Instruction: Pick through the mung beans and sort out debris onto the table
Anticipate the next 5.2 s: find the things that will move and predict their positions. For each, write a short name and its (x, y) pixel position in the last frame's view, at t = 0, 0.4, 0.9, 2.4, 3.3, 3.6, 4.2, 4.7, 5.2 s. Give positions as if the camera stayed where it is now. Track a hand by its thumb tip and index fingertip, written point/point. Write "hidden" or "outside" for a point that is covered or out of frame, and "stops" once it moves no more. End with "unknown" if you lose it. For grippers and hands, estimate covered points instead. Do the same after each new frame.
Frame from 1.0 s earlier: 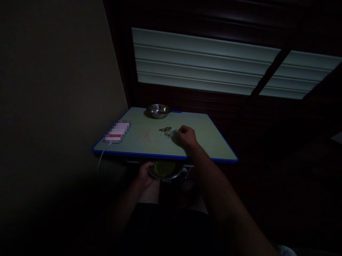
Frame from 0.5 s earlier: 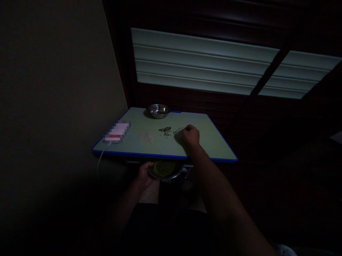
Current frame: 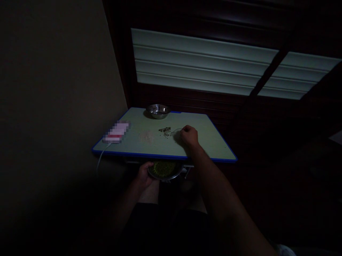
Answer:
clear plastic scraper: (177, 133) (175, 133) (175, 133) (175, 133) (175, 134) (175, 134) (172, 134) stops
right hand: (182, 132)/(181, 133) (180, 131)/(179, 133) (180, 131)/(179, 133) (179, 130)/(179, 132) (180, 131)/(179, 134) (180, 132)/(179, 134) (177, 133)/(176, 134) (175, 134)/(174, 135) (174, 134)/(174, 135)

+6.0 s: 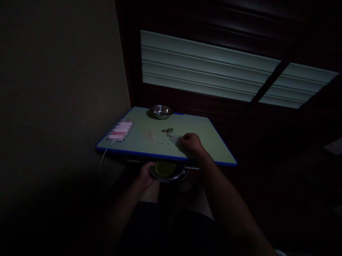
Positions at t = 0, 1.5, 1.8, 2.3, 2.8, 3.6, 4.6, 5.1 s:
clear plastic scraper: (175, 140) (163, 141) (162, 140) (162, 142) (164, 146) (170, 145) (164, 149) (164, 149)
right hand: (180, 140)/(181, 142) (166, 140)/(166, 139) (167, 140)/(164, 138) (165, 140)/(162, 139) (167, 143)/(166, 141) (176, 147)/(177, 147) (171, 150)/(172, 150) (171, 151)/(172, 151)

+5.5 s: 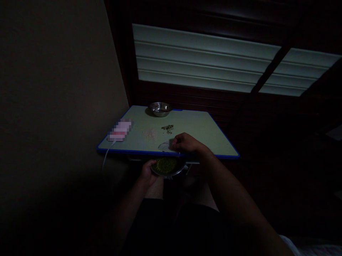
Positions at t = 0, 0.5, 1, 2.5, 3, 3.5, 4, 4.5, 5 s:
clear plastic scraper: (166, 146) (164, 145) (163, 147) (180, 128) (178, 131) (177, 132) (175, 132) (171, 132) (163, 134)
right hand: (173, 148)/(174, 147) (171, 147)/(172, 147) (171, 149)/(172, 149) (185, 129)/(184, 128) (182, 132)/(182, 132) (181, 133)/(180, 133) (178, 133)/(179, 134) (174, 135)/(175, 136) (162, 135)/(165, 137)

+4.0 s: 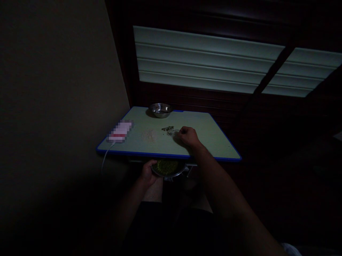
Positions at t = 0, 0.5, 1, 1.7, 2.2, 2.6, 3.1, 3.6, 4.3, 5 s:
clear plastic scraper: (175, 133) (171, 134) (163, 136) (175, 129) (178, 128) (178, 128) (176, 130) stops
right hand: (179, 135)/(179, 136) (174, 137)/(175, 137) (162, 137)/(165, 138) (179, 131)/(180, 131) (182, 131)/(181, 129) (182, 129)/(181, 130) (180, 131)/(179, 131) stops

